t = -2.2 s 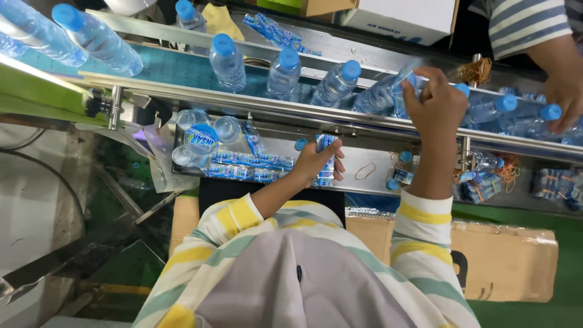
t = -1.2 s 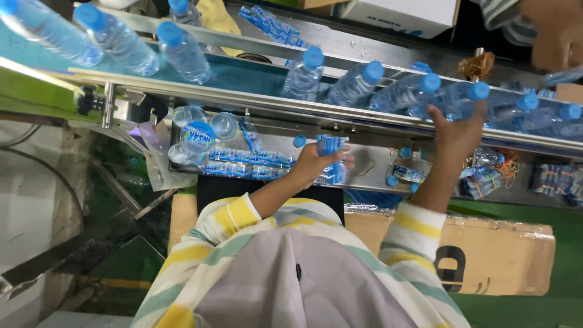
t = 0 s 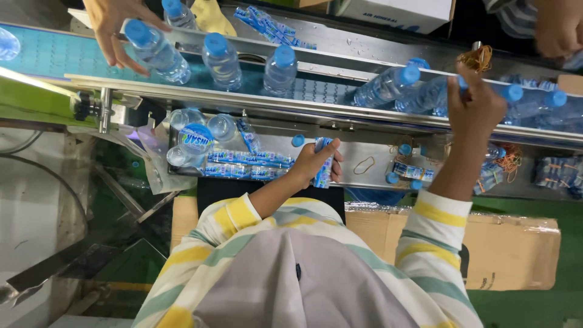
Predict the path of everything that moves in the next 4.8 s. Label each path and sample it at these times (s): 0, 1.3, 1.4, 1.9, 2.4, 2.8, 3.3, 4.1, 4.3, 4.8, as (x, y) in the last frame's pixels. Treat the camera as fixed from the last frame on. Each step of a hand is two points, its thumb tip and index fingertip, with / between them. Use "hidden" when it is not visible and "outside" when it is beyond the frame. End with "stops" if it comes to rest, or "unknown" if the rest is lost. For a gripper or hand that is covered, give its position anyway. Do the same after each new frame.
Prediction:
stack of blue bottle labels: (322, 162) (324, 155) (326, 155) (312, 152) (317, 158) (319, 162) (278, 160) (274, 167) (271, 165) (269, 150)
blue label sleeve: hidden hidden hidden (326, 144) (422, 74) (440, 92) hidden hidden hidden hidden
blue label sleeve: hidden hidden hidden hidden hidden hidden hidden (270, 50) (282, 67) hidden
left hand: (338, 141)/(340, 162) (340, 148)/(336, 155) (339, 148)/(331, 155) (332, 134)/(323, 149) (336, 140)/(336, 158) (335, 149)/(333, 162) (285, 149)/(280, 157) (275, 147)/(285, 158) (275, 160)/(283, 155) (283, 130)/(267, 140)
right hand: (453, 75)/(460, 70) (463, 116)/(466, 124) (376, 143)/(380, 136) (334, 143)/(337, 137) (422, 70)/(428, 70) (422, 91)/(487, 79) (313, 149)/(324, 129) (273, 60)/(274, 58) (281, 61)/(286, 43) (294, 128)/(310, 112)

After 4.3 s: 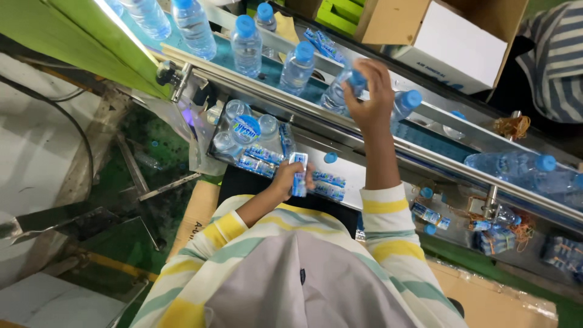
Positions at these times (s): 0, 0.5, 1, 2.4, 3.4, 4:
stack of blue bottle labels: (299, 174) (302, 159) (305, 159) (328, 169) (329, 169) (332, 167)
left hand: (304, 170)/(313, 167) (322, 144)/(301, 150) (315, 145)/(312, 159) (345, 151)/(345, 169) (344, 152)/(347, 168) (347, 163)/(346, 165)
right hand: (345, 80)/(357, 66) (335, 143)/(355, 132) (343, 146)/(346, 145) (387, 134)/(392, 136) (391, 137)/(400, 135) (390, 141)/(437, 134)

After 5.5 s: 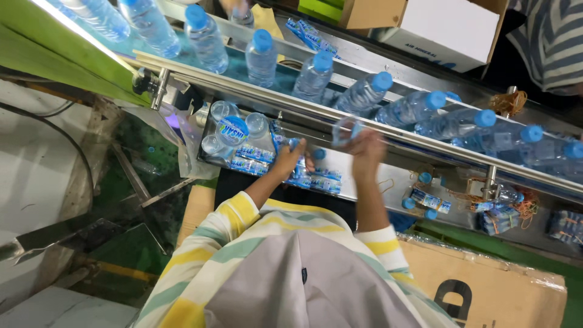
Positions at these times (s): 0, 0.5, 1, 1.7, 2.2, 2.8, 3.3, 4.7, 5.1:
blue label sleeve: (346, 132) (415, 94) hidden hidden hidden hidden hidden hidden hidden
blue label sleeve: hidden hidden hidden hidden (320, 136) (365, 87) hidden hidden hidden
blue label sleeve: hidden hidden hidden hidden hidden hidden hidden (424, 85) (429, 111)
left hand: (307, 139)/(310, 156) (302, 137)/(306, 154) (304, 154)/(311, 154) (311, 154)/(304, 163) (305, 144)/(304, 161) (306, 144)/(308, 159) (311, 150)/(311, 150) (306, 142)/(311, 155) (307, 145)/(310, 156)
right hand: (364, 131)/(361, 135) (415, 86)/(421, 89) (413, 127)/(461, 121) (307, 160)/(315, 150) (329, 137)/(333, 138) (367, 80)/(377, 72) (383, 108)/(435, 95) (409, 89)/(414, 97) (419, 101)/(449, 94)

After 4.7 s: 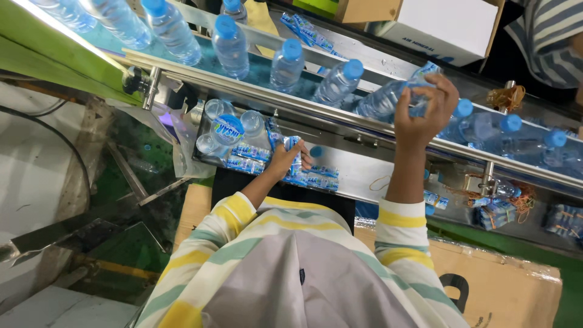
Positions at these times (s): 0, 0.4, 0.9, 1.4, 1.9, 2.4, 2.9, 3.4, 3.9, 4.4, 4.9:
stack of blue bottle labels: (293, 155) (292, 155) (297, 154) (294, 156) (295, 156) (297, 152) (298, 156) (299, 155) (301, 153) (301, 151) (319, 159)
blue label sleeve: (423, 80) (428, 106) hidden hidden hidden hidden hidden hidden hidden hidden hidden
blue label sleeve: hidden hidden hidden (325, 146) (441, 102) hidden hidden hidden hidden hidden hidden
blue label sleeve: hidden hidden hidden hidden hidden hidden hidden (424, 122) (469, 119) hidden hidden
left hand: (304, 139)/(308, 151) (304, 141)/(308, 152) (311, 150)/(304, 155) (307, 146)/(300, 151) (306, 141)/(310, 154) (312, 149)/(295, 160) (314, 148)/(306, 156) (312, 146)/(312, 154) (308, 152)/(310, 149) (311, 147)/(307, 147) (334, 156)/(326, 159)
right hand: (407, 84)/(413, 93) (417, 97)/(448, 89) (397, 140)/(430, 136) (337, 144)/(338, 141) (432, 96)/(448, 90) (388, 139)/(423, 140) (311, 158)/(315, 149) (410, 137)/(412, 133) (457, 114)/(497, 102) (472, 125)/(546, 131) (350, 157)/(350, 156)

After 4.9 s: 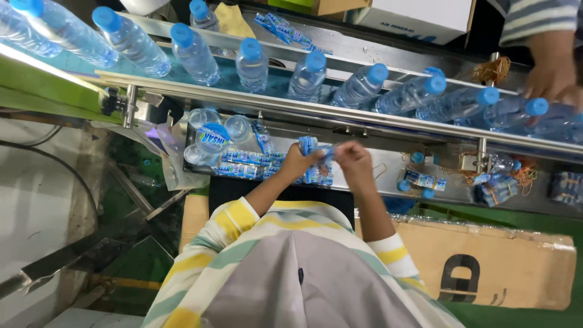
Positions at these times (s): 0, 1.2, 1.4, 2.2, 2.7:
blue label sleeve: hidden (329, 158) (399, 103) hidden hidden
left hand: (324, 152)/(317, 156) (328, 148)/(312, 157) (323, 143)/(324, 157) (318, 161)/(328, 163) (317, 160)/(328, 162)
right hand: (337, 152)/(337, 151) (341, 156)/(343, 157) (410, 125)/(417, 119) (459, 120)/(460, 119) (421, 72)/(417, 66)

